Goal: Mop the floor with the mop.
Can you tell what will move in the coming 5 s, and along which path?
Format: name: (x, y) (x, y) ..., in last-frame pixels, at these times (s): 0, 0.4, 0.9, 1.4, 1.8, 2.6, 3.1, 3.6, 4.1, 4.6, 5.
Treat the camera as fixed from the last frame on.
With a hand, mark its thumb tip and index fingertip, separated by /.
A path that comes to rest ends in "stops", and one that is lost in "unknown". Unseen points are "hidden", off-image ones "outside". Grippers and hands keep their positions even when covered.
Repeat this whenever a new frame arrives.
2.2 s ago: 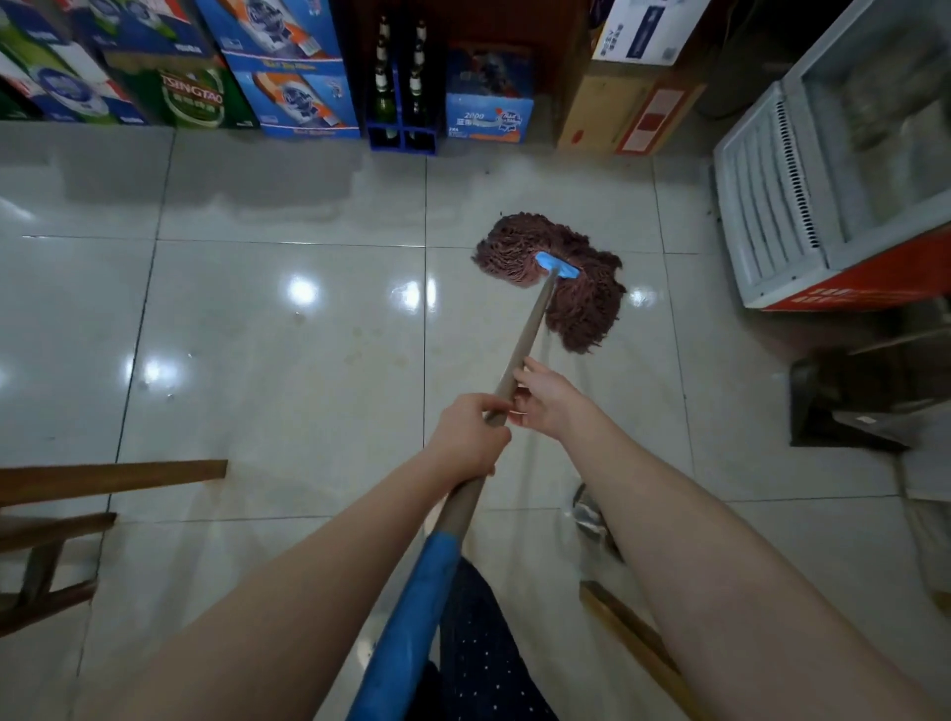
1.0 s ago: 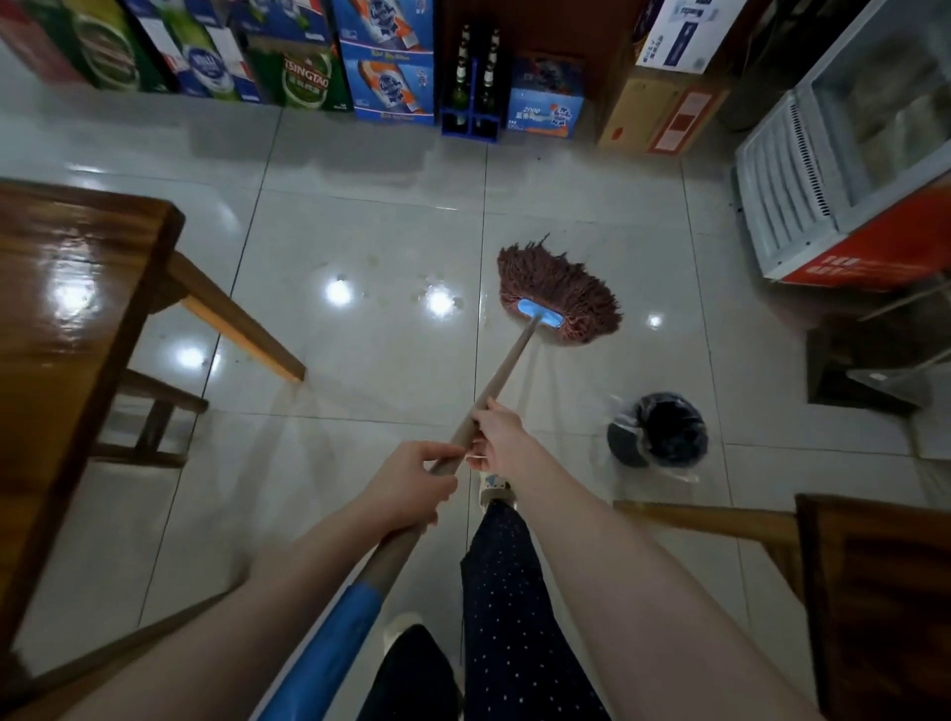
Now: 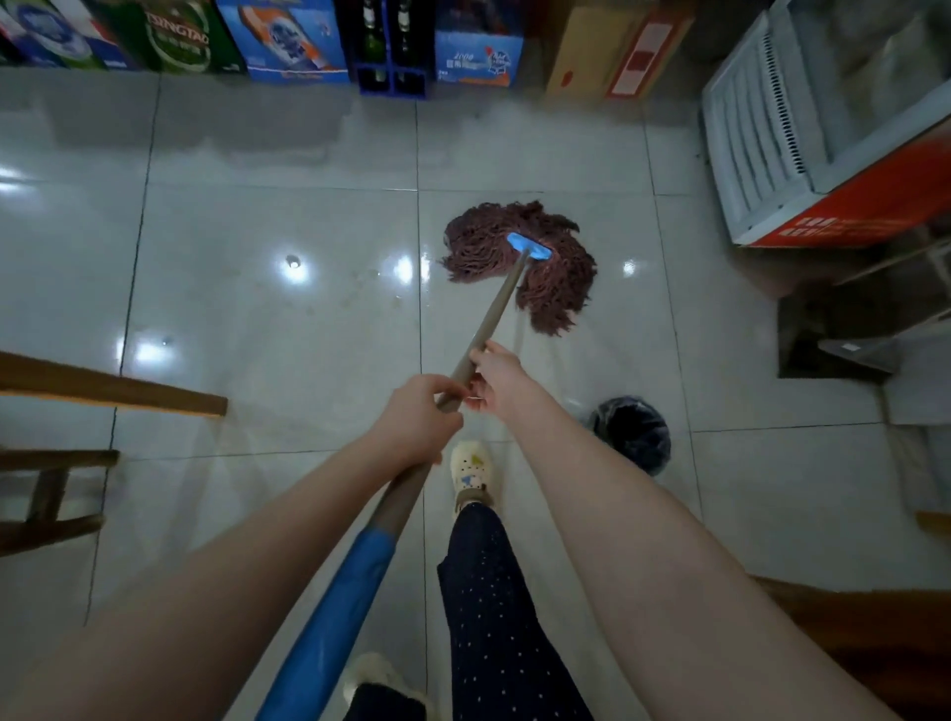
string mop with wooden handle and blue grip: (481, 337) (533, 206) (471, 269) (340, 428) (366, 399) (604, 161) (589, 171) (487, 267) (354, 412) (367, 404) (449, 286)
left hand: (455, 412)/(465, 386) (501, 252)/(511, 240) (416, 340)/(434, 313) (209, 561)/(251, 518) (244, 509)/(281, 476) (568, 193)/(582, 185) (544, 210)/(570, 202) (425, 344)/(453, 315) (262, 544)/(303, 492) (302, 526)/(328, 483) (409, 370)/(425, 346)
right hand: (470, 356)/(480, 339) (512, 233)/(523, 227) (448, 289)/(470, 279) (307, 449)/(353, 421) (333, 422)/(375, 401) (578, 195)/(592, 192) (562, 207)/(580, 204) (463, 298)/(489, 288) (336, 435)/(371, 404) (351, 426)/(384, 399) (427, 316)/(450, 301)

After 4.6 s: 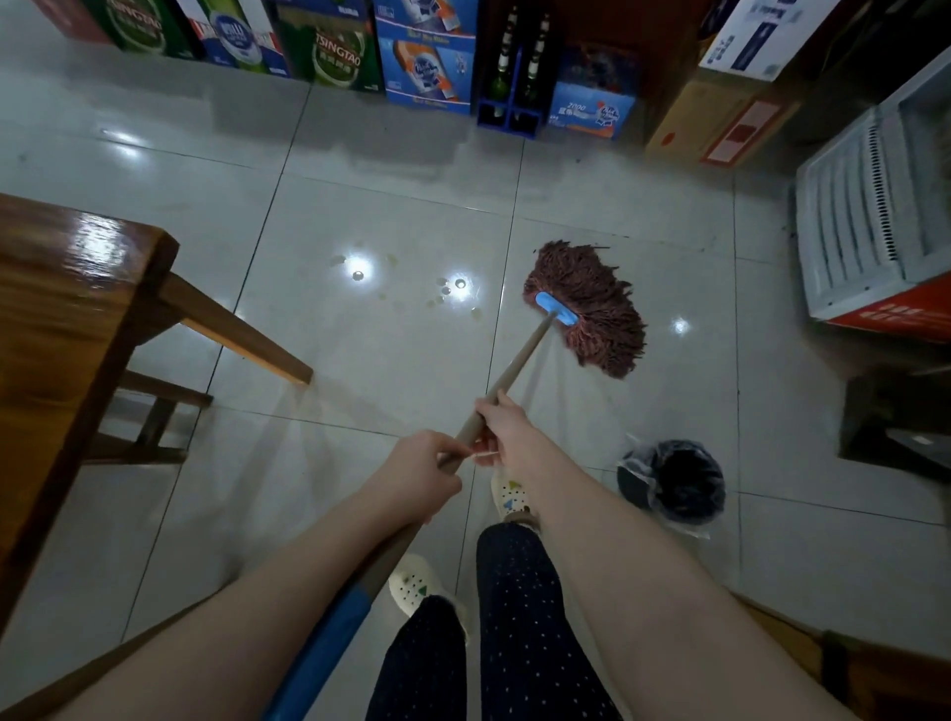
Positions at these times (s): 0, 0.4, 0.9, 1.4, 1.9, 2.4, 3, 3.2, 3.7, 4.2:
string mop with wooden handle and blue grip: (501, 387) (579, 301) (609, 271) (571, 335) (477, 500) (429, 526) (494, 326) (523, 296) (509, 357) (432, 591)
left hand: (452, 472)/(471, 443) (550, 363)/(562, 346) (583, 338)/(592, 322) (547, 445)/(553, 417) (436, 690)/(449, 638) (391, 705)/(402, 678) (479, 409)/(484, 397) (525, 352)/(534, 339) (505, 441)/(505, 421) outside/(418, 709)
right hand: (474, 405)/(498, 389) (549, 324)/(564, 316) (574, 308)/(585, 297) (538, 372)/(543, 356) (450, 527)/(457, 498) (406, 551)/(413, 521) (478, 366)/(480, 342) (517, 326)/(512, 311) (498, 388)/(496, 377) (423, 607)/(412, 603)

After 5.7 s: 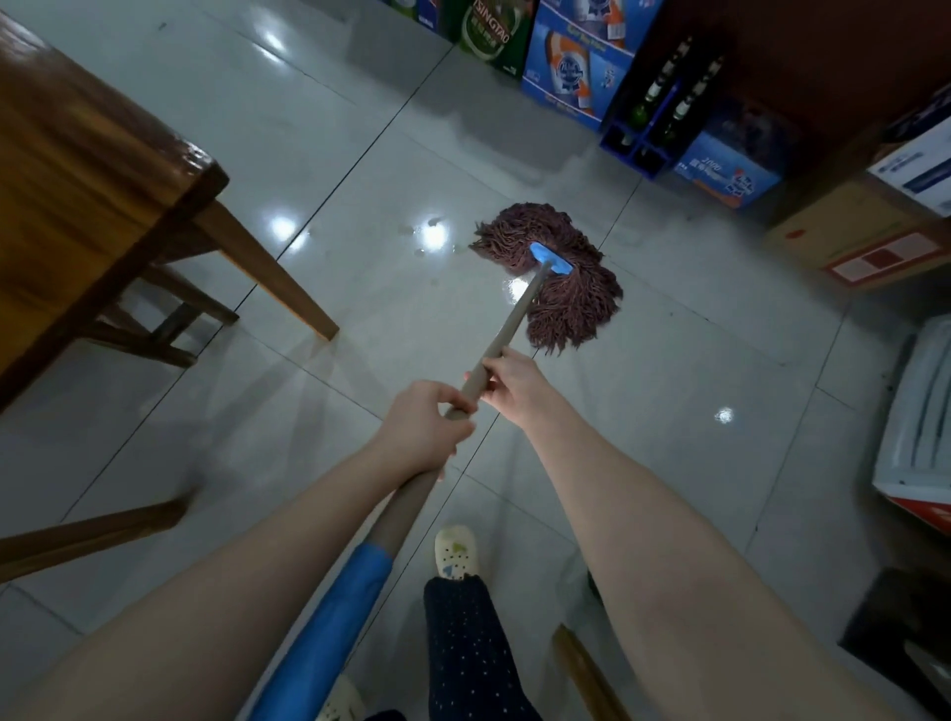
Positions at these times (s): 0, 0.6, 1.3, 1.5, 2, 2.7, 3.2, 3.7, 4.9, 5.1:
string mop with wooden handle and blue grip: (498, 345) (468, 420) (277, 712) (302, 679) (466, 404) (569, 176) (566, 209) (468, 349) (490, 287) (497, 253)
left hand: (468, 420)/(475, 406) (416, 539)/(427, 514) outside outside (427, 514)/(438, 502) (545, 219)/(552, 217) (544, 260)/(557, 250) (424, 437)/(435, 423) (456, 372)/(469, 348) (460, 324)/(471, 304)
right hand: (481, 370)/(479, 357) (448, 445)/(455, 419) (264, 718)/(289, 657) (284, 697)/(313, 632) (437, 441)/(452, 407) (540, 216)/(555, 207) (541, 244)/(549, 236) (441, 377)/(453, 352) (471, 320)/(483, 307) (477, 285)/(492, 276)

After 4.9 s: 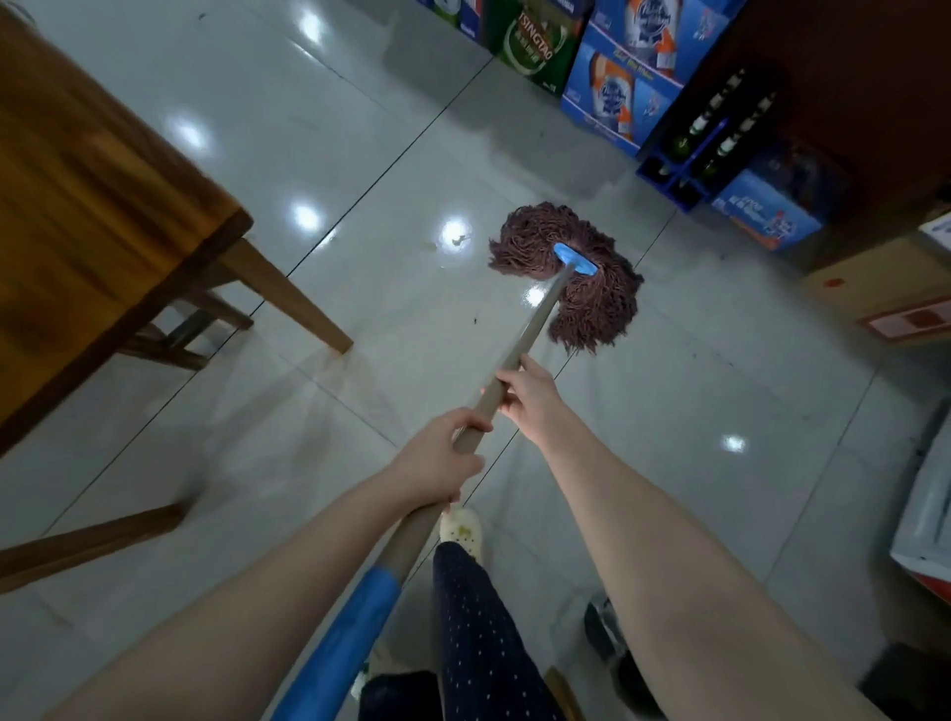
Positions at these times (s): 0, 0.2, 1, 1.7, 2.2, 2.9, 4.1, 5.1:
string mop with wooden handle and blue grip: (517, 354) (527, 315) (397, 475) (231, 636) (351, 397) (390, 340) (312, 537) (415, 225)
left hand: (475, 456)/(491, 428) (483, 402)/(497, 378) (298, 666)/(313, 622) outside (290, 545)/(302, 501) (348, 476)/(357, 436) outside/(287, 690) (419, 323)/(419, 291)
right hand: (493, 380)/(506, 361) (502, 341)/(518, 327) (376, 497)/(397, 463) (226, 651)/(260, 591) (343, 430)/(354, 393) (383, 379)/(390, 349) (323, 557)/(335, 509) (424, 273)/(421, 251)

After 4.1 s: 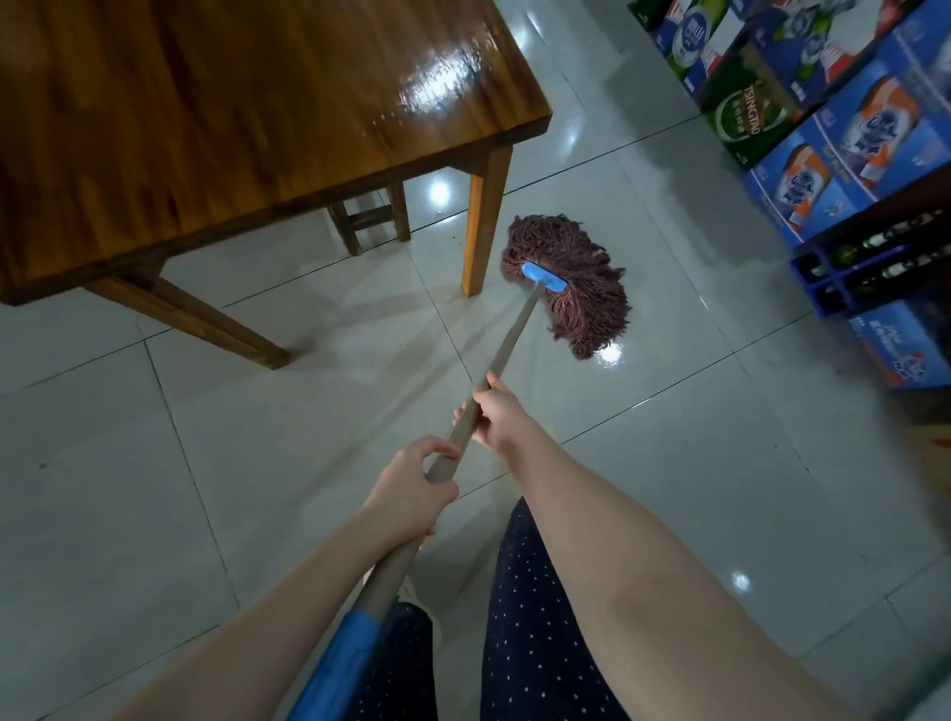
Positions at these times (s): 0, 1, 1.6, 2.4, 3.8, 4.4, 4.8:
string mop with wooden handle and blue grip: (495, 370) (659, 186) (620, 310) (627, 261) (700, 242) (718, 328) (656, 218)
left hand: (447, 486)/(462, 451) (660, 245)/(664, 225) (637, 422)/(640, 387) (657, 348)/(668, 329) (786, 324)/(783, 303) (828, 421)/(821, 395) (739, 287)/(739, 268)
right hand: (473, 400)/(487, 375) (632, 232)/(630, 218) (593, 349)/(592, 322) (608, 303)/(600, 281) (681, 288)/(657, 264) (694, 370)/(667, 342) (639, 268)/(618, 251)

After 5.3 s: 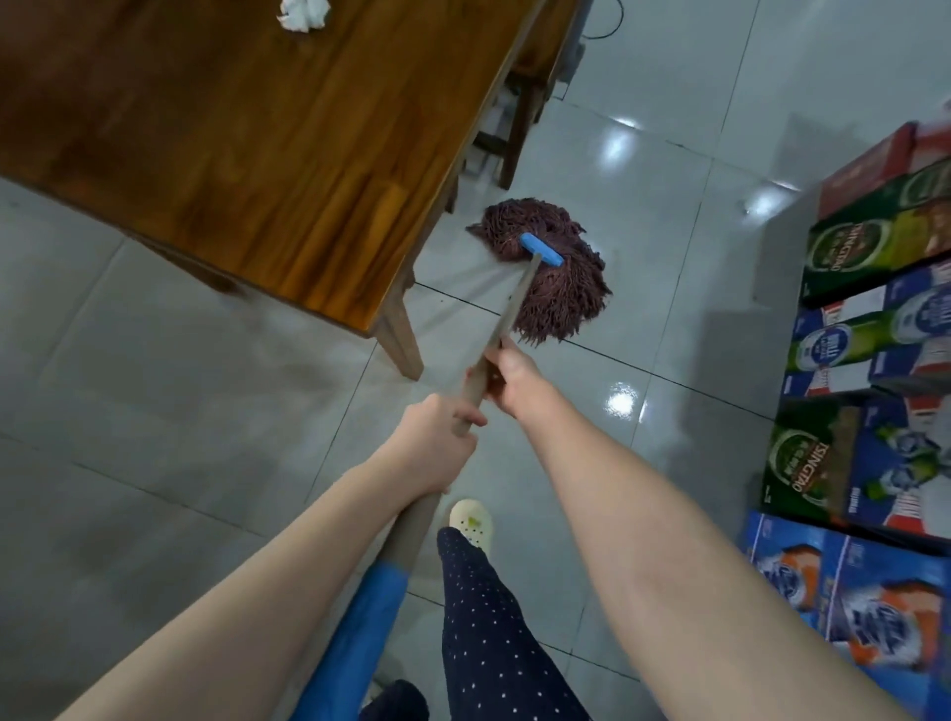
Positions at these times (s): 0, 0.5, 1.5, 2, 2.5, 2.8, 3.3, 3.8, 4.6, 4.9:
string mop with wooden handle and blue grip: (502, 330) (486, 399) (464, 619) (574, 438) (648, 375) (571, 437) (518, 487) (647, 357) (770, 233) (741, 259)
left hand: (463, 426)/(486, 414) (420, 544)/(446, 522) outside (497, 575)/(527, 551) (609, 478)/(630, 457) (496, 615)/(531, 565) (433, 619)/(464, 613) (601, 433)/(617, 436) (747, 282)/(756, 290) (707, 321)/(718, 330)
right hand: (485, 361)/(484, 333) (459, 430)/(472, 395) (432, 615)/(458, 570) (524, 460)/(540, 429) (616, 392)/(618, 375) (537, 452)/(552, 428) (494, 500)/(521, 474) (611, 375)/(623, 362) (718, 267)/(724, 257) (683, 295)/(690, 279)

